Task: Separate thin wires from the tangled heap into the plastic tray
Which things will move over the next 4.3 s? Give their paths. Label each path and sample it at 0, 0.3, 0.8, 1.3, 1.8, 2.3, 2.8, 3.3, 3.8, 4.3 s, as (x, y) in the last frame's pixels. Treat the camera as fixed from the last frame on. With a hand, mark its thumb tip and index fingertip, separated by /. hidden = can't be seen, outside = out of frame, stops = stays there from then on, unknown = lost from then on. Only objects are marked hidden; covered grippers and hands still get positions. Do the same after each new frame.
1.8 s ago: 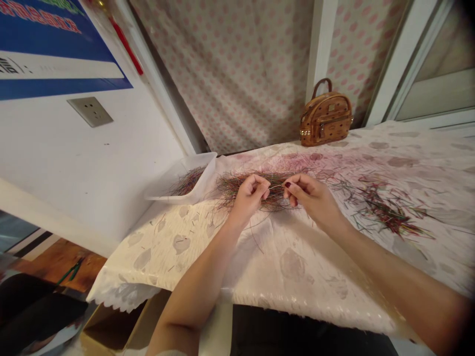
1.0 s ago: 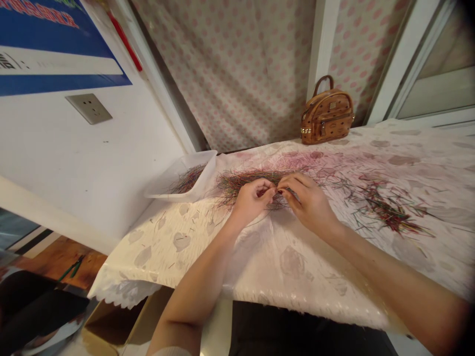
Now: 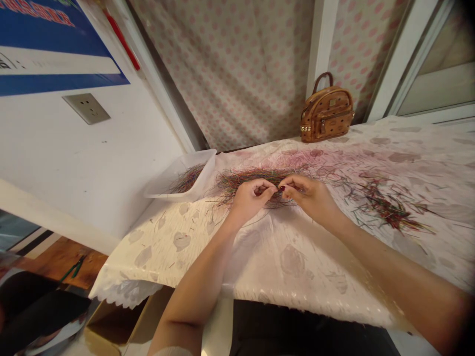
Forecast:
left hand: (276, 189)/(277, 193) (277, 191)/(279, 195) (272, 187)/(272, 190) (283, 196)/(282, 200) (274, 184)/(273, 188) (274, 187)/(276, 189) (283, 191)/(285, 193) (275, 183)/(277, 185) (279, 186)/(279, 189) (276, 183)/(279, 187)
right hand: (284, 189)/(281, 191) (282, 188)/(283, 191) (283, 187)/(284, 190) (284, 187)/(287, 193) (281, 189)/(285, 195) (287, 187)/(281, 190) (286, 188)/(292, 191) (287, 185)/(281, 180) (284, 188)/(279, 186) (291, 178)/(295, 183)

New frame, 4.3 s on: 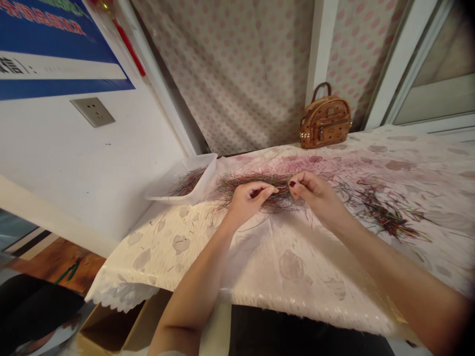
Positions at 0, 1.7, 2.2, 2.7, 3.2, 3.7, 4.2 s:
thin wire strands: hidden hidden hidden (273, 189) (270, 185) (229, 165) (261, 179)
right hand: (290, 183)/(294, 189) (292, 182)/(293, 192) (311, 169)/(312, 179) (302, 181)/(298, 185) (287, 203)/(276, 195) (289, 199)/(284, 200) (290, 195)/(285, 196)

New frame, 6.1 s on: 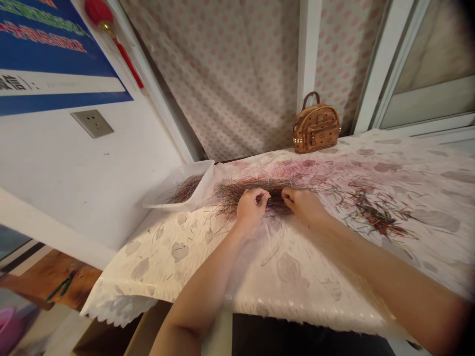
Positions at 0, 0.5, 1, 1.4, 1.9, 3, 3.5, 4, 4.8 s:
thin wire strands: (271, 196) (276, 187) (243, 185) (241, 188) (270, 193) (276, 192) (277, 194) (278, 197) (279, 198)
left hand: (266, 195)/(271, 199) (266, 190)/(270, 194) (241, 183)/(245, 189) (236, 189)/(242, 192) (268, 190)/(272, 198) (274, 193)/(276, 201) (273, 195)/(276, 203) (277, 200)/(280, 205) (277, 200)/(280, 205)
right hand: (288, 200)/(284, 202) (296, 184)/(294, 185) (302, 176)/(303, 176) (304, 171)/(300, 169) (276, 193)/(273, 194) (284, 190)/(278, 192) (281, 193)/(279, 196) (280, 193)/(285, 201) (280, 196)/(284, 202)

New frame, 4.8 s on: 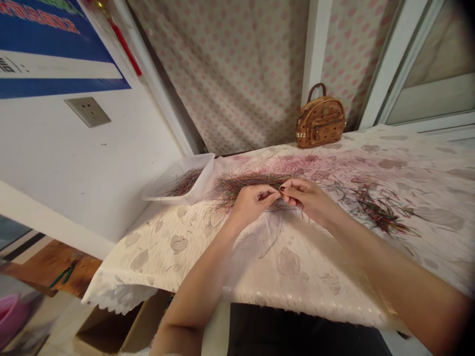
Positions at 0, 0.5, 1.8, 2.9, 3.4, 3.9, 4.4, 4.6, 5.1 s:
left hand: (279, 195)/(281, 200) (274, 190)/(275, 193) (274, 190)/(274, 195) (279, 192)/(278, 199) (277, 193)/(280, 198) (279, 192)/(281, 196) (276, 187)/(276, 193) stops
right hand: (281, 190)/(286, 196) (282, 190)/(275, 192) (280, 191)/(283, 200) (280, 190)/(288, 197) (277, 191)/(285, 200) (283, 186)/(286, 198) (285, 187)/(282, 183) (285, 187)/(279, 187) (285, 188)/(280, 188)

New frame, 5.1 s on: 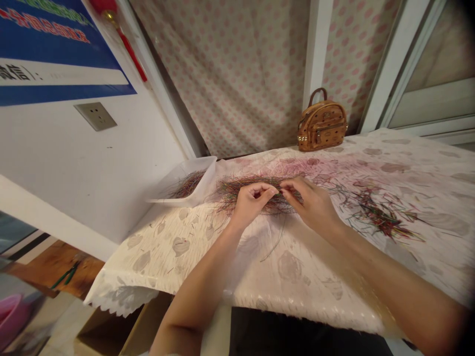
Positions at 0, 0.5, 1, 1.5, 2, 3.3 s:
right hand: (286, 191)/(282, 191) (285, 191)/(283, 194) (284, 192)/(281, 191) (285, 193)/(281, 195) (306, 178)/(305, 179) (295, 185)/(290, 187)

